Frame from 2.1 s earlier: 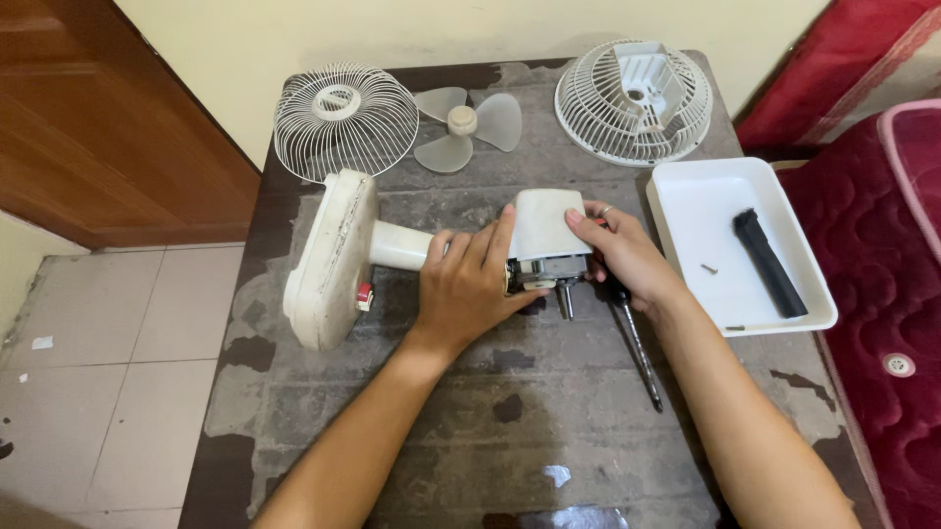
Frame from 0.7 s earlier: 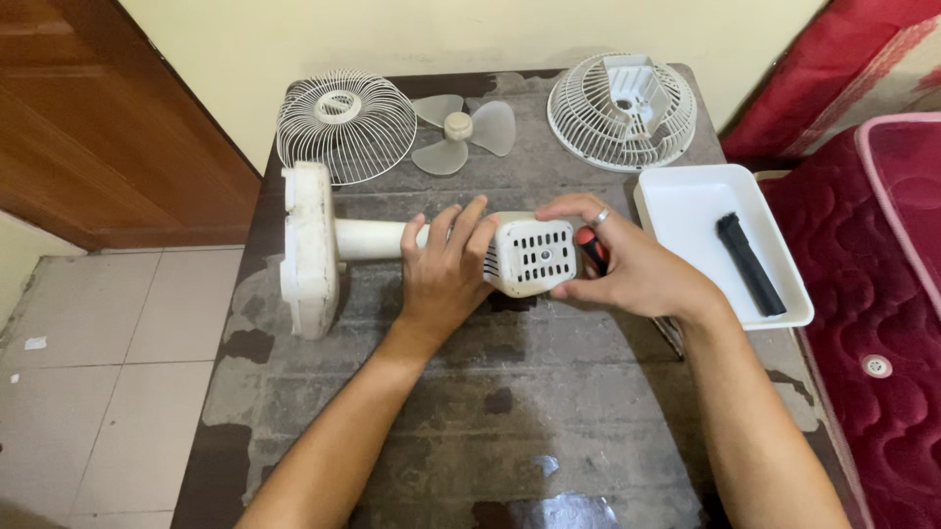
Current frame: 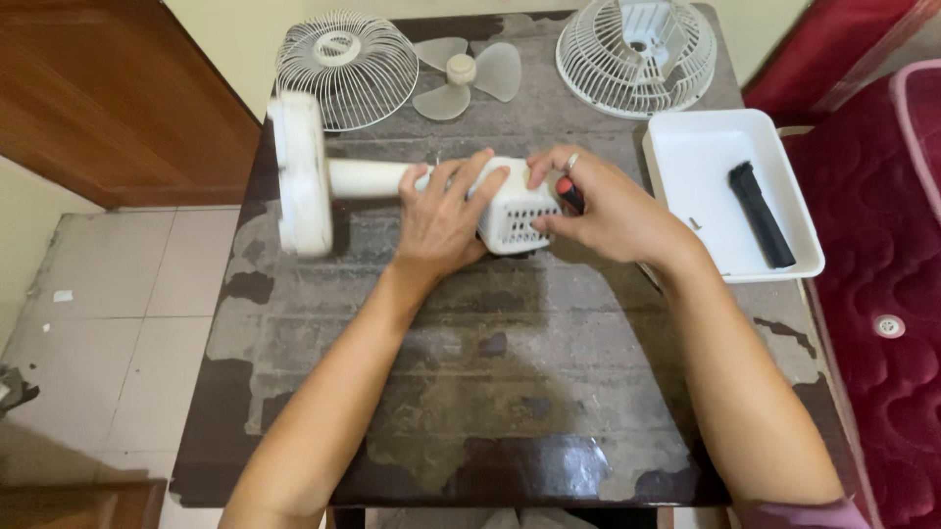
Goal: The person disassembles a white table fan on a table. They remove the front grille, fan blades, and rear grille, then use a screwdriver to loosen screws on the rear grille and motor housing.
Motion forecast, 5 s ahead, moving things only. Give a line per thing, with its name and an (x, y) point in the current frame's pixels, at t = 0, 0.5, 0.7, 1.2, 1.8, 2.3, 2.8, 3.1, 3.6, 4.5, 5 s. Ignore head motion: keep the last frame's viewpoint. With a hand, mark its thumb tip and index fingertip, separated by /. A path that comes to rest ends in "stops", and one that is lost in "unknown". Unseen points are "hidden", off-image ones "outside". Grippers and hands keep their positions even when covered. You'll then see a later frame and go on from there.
white table fan body: (388, 179) (383, 172) (378, 163) stops
red and black screwdriver: (576, 203) (641, 210) (636, 165) (592, 174) (572, 181) (573, 179) (565, 182) (572, 174) (589, 164) (551, 186) (530, 187)
left hand: (488, 232)/(504, 169) (528, 247)/(508, 160) (518, 225)/(485, 133) (514, 216)/(490, 133) (517, 215)/(485, 132) (514, 218)/(484, 132) (516, 218)/(483, 133) (516, 218)/(483, 132) (513, 221)/(485, 133) (515, 214)/(483, 130) (516, 211)/(484, 131)
right hand: (531, 225)/(530, 181) (613, 146)/(612, 139) (660, 155)/(702, 94) (577, 180)/(655, 146) (563, 187)/(634, 154) (569, 183)/(644, 148) (562, 189)/(635, 155) (567, 180)/(647, 138) (586, 168)/(674, 122) (553, 195)/(568, 151) (517, 209)/(539, 194)

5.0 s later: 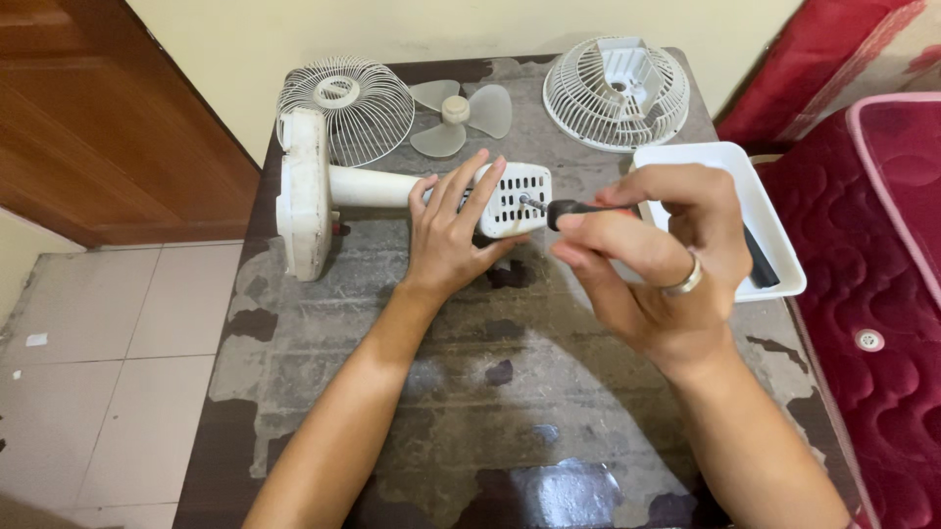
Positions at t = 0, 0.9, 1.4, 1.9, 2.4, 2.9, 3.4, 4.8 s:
red and black screwdriver: (566, 215) (564, 211) (573, 206) (580, 201) (580, 206) (578, 200) (571, 205) (592, 189)
right hand: (549, 236)/(579, 221) (566, 247)/(589, 217) (610, 218)/(599, 203) (596, 228)/(605, 186) (572, 238)/(617, 204) (579, 229)/(599, 198) (604, 227)/(595, 197) (627, 195)/(624, 171)

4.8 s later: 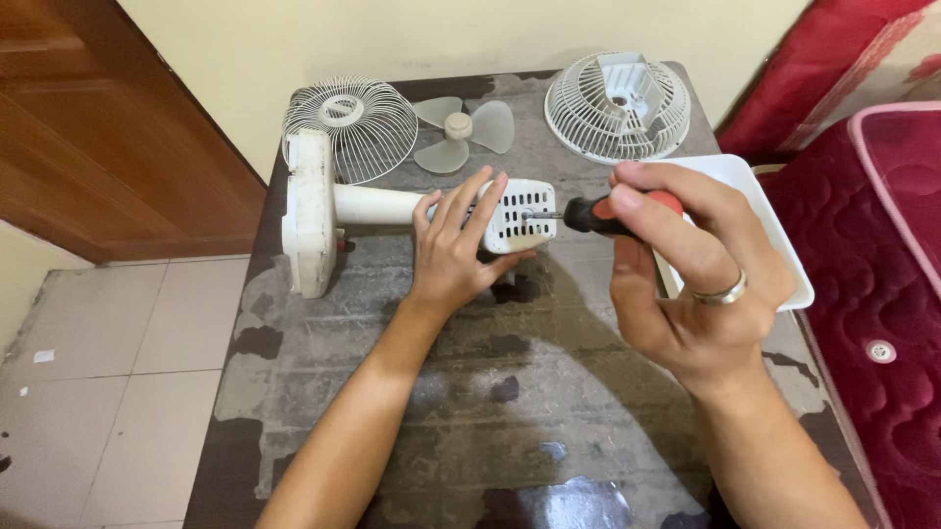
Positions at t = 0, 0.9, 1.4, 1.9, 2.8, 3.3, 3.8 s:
red and black screwdriver: (591, 215) (588, 221) (593, 240) (581, 246) (682, 251) (604, 266) (603, 288)
left hand: (532, 258)/(501, 180) (533, 257)/(501, 182) (533, 261)/(499, 183) (532, 260)/(501, 182) (535, 270)/(502, 184) (525, 280)/(494, 190) (529, 295)/(501, 202)
right hand: (625, 220)/(622, 199) (616, 233)/(624, 200) (581, 232)/(662, 237) (568, 255)/(630, 218) (673, 174)/(689, 170) (569, 193)/(549, 193) (586, 230)/(533, 197)

